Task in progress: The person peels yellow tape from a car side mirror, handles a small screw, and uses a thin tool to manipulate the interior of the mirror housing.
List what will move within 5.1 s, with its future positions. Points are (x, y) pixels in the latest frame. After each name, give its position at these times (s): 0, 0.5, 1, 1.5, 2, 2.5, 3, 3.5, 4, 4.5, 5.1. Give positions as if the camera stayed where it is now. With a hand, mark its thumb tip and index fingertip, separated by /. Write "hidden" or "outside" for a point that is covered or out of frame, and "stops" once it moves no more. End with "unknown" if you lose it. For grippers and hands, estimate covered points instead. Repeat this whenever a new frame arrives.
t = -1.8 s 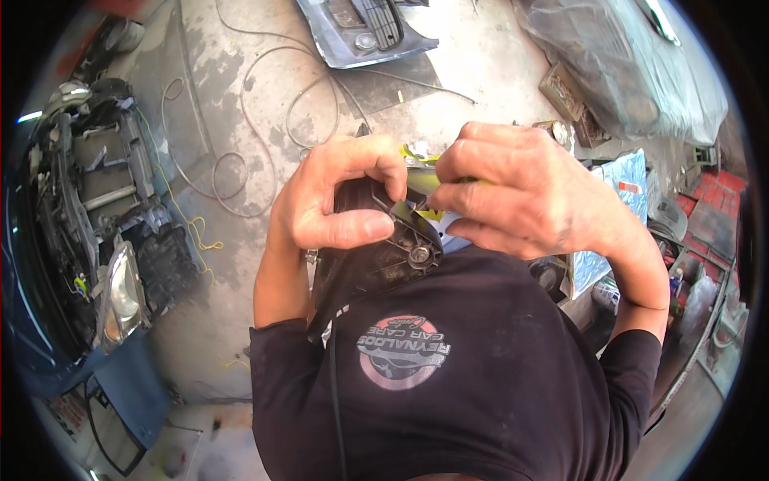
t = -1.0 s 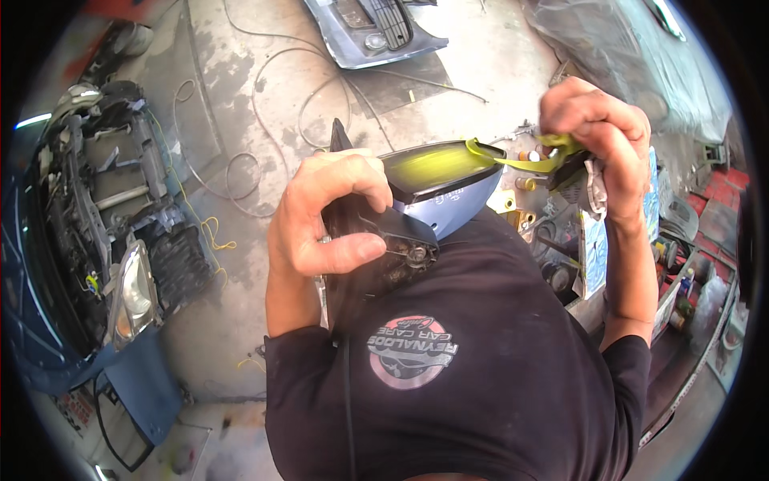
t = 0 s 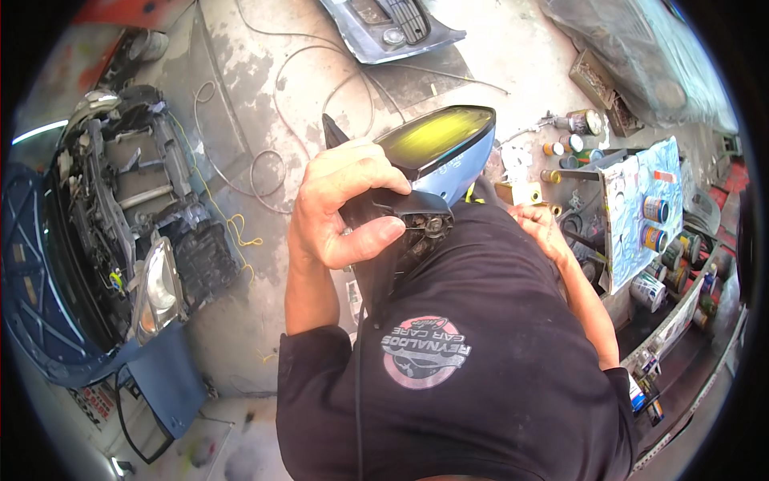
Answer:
car side mirror: (415, 186) (412, 183) (403, 172) (390, 157) (408, 141) (393, 91) (405, 67) (407, 62) (369, 76) (401, 83) (374, 91)
crumpled wad of yellow tape: (505, 207) (480, 241) (483, 211) (506, 205) (523, 183) (453, 178) (478, 177) (416, 184) (501, 179) (496, 194) (492, 207)
left hand: (395, 231)/(397, 186) (403, 234)/(395, 195) (395, 223)/(384, 186) (379, 208)/(363, 172) (380, 195)/(363, 149) (400, 115)/(375, 99) (357, 138)/(288, 71) (302, 94)/(350, 70) (281, 113)/(318, 103) (302, 117)/(332, 117) (287, 103)/(293, 86)
right hand: (521, 216)/(510, 218) (489, 218)/(427, 186) (500, 187)/(476, 181) (506, 209)/(504, 209) (531, 160)/(513, 168) (438, 203)/(432, 168) (449, 196)/(445, 169) (449, 186)/(450, 162) (510, 187)/(511, 185) (487, 203)/(482, 203) (495, 200)/(491, 210)

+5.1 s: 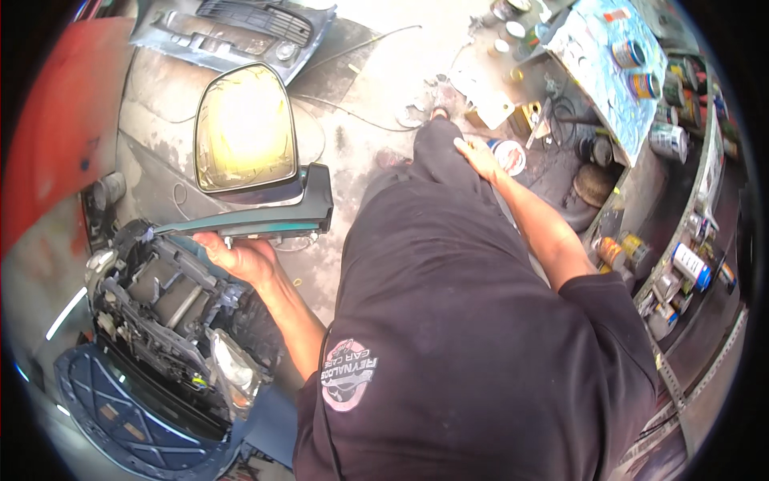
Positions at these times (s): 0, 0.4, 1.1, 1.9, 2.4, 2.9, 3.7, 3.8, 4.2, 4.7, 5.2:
car side mirror: (252, 162) (264, 135) (287, 95) (317, 57) (321, 65) (305, 73) (330, 22) (344, 1) outside outside outside
crumpled wad of yellow tape: (461, 151) (467, 152) (480, 172) (478, 171) (470, 175) (555, 155) (615, 112) (614, 106) stops
left hand: (193, 239)/(200, 204) (182, 199)/(219, 185) (201, 156)/(226, 134) (212, 84)/(226, 58) (218, 92)/(237, 69) (201, 119)/(226, 94) (219, 44)/(251, 48) (232, 4)/(270, 23) outside outside outside
right hand: (459, 142)/(462, 152) (465, 149)/(464, 149) (475, 172)/(475, 167) (472, 169)/(471, 171) (465, 173)/(460, 175) (557, 153)/(555, 149) (616, 113)/(616, 109) (630, 112)/(631, 108) (613, 79)/(614, 76) (589, 35)/(590, 35) (594, 11)/(592, 8)

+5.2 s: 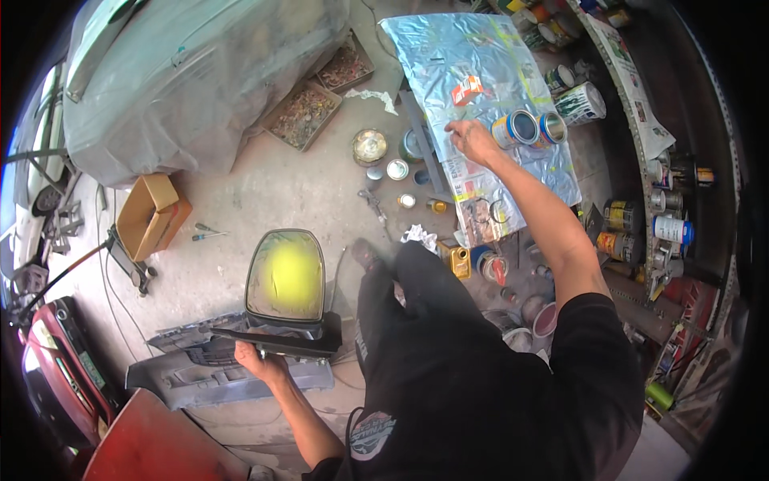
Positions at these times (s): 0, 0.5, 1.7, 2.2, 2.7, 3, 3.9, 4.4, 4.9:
car side mirror: (286, 297) (315, 312) (316, 271) (380, 233) (424, 275) (444, 342) (427, 421) (418, 456) (424, 478)
small orange and white box: (466, 90) (466, 90) (483, 101) (567, 273) (666, 281) (666, 254) (662, 239) (636, 395) hidden
thin dark blade tool: hidden hidden hidden hidden hidden hidden hidden (443, 406) outside
left hand: (237, 341)/(258, 343) (269, 346)/(290, 350) (259, 297)/(276, 306) (313, 229)/(317, 239) (368, 297)/(369, 295) (407, 383)/(405, 375) (398, 463)/(406, 454) (398, 480)/(404, 472) outside
right hand: (456, 135)/(449, 128) (449, 59)/(444, 56) (457, 109)/(470, 109) (529, 266)/(536, 263) (660, 273)/(662, 274) (662, 244)/(664, 242) (671, 233)/(676, 228) (444, 411)/(432, 399) outside

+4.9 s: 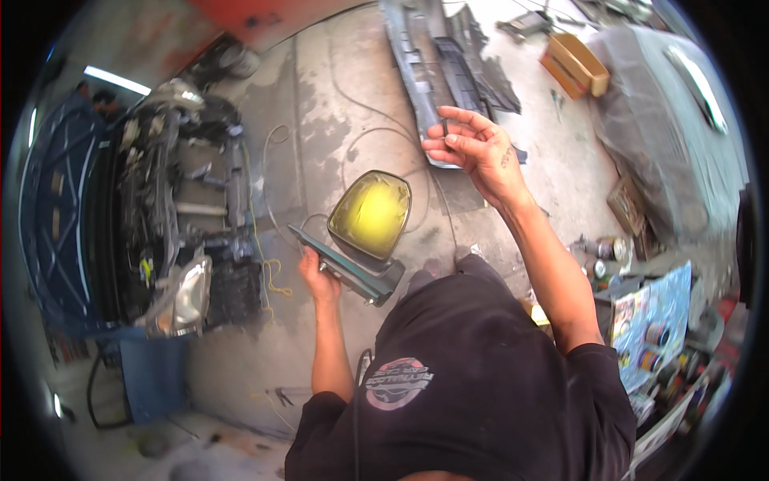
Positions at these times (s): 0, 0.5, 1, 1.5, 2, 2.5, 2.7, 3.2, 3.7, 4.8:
car side mirror: (363, 238) (366, 260) (372, 275) (364, 289) (367, 286) (357, 286) (351, 293) (345, 309) (349, 289) (365, 285)
thin dark blade tool: (445, 130) (373, 109) (317, 89) (261, 93) (279, 94) (320, 111) (333, 119) (402, 172) (430, 219) (337, 285)
left hand: (306, 251)/(322, 252) (312, 293)/(328, 284) (324, 314)/(337, 302) (327, 335)/(337, 322) (324, 333)/(335, 318) (320, 339)/(329, 324) (316, 345)/(331, 332) (308, 357)/(335, 350) (304, 338)/(335, 334) (334, 324)/(343, 318)
right hand: (448, 137)/(438, 113) (379, 98)/(363, 91) (330, 85)/(325, 89) (276, 90)/(274, 102) (298, 87)/(292, 92) (334, 95)/(326, 99) (344, 103)/(338, 110) (406, 160)/(393, 163) (434, 214)/(423, 215) (348, 286)/(337, 278)

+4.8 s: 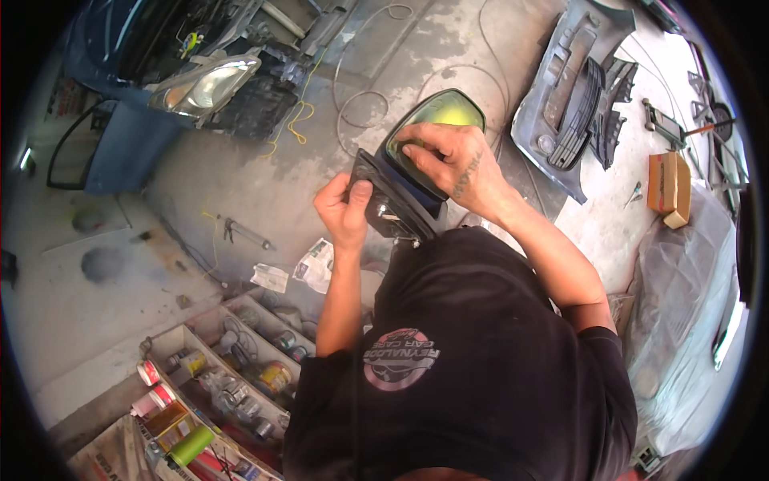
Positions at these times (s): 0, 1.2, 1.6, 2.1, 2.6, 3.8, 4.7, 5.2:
car side mirror: (417, 168) (322, 155) (315, 145) (335, 125) (352, 122) (333, 137) (349, 130) (359, 131)
left hand: (361, 180)/(367, 184) (313, 161)/(305, 178) (309, 166)/(303, 184) (306, 164)/(309, 172) (336, 159)/(329, 175) (328, 168)/(320, 186) (318, 165)/(321, 174) (320, 160)/(327, 175)
right hand: (411, 154)/(405, 139) (333, 131)/(333, 126) (313, 131)/(317, 127) (318, 123)/(320, 115) (339, 125)/(343, 118) (327, 134)/(330, 131) (355, 109)/(355, 105) (354, 113)/(358, 111)

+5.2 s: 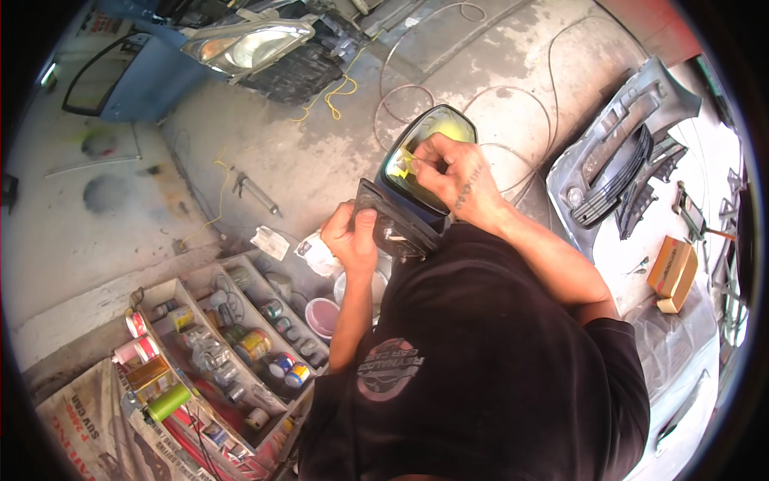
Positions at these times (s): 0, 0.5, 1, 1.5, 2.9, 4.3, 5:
car side mirror: (416, 180) (420, 179) (396, 173) (411, 172) (423, 166) (468, 164) (483, 173)
strip of yellow tape: (402, 165) (452, 142) (465, 172) (423, 138) hidden hidden (563, 185)
left hand: (368, 205)/(369, 213) (360, 198)/(368, 209) (336, 190)/(345, 208) (362, 195)/(360, 204) (395, 165)/(379, 176) (456, 156)/(452, 158) (468, 155)/(459, 162)
right hand: (418, 164)/(422, 159) (478, 169)/(479, 164) (493, 190)/(490, 181) (422, 171)/(412, 159) (476, 242)/(481, 236) (539, 193)/(538, 195) (570, 172)/(571, 168)

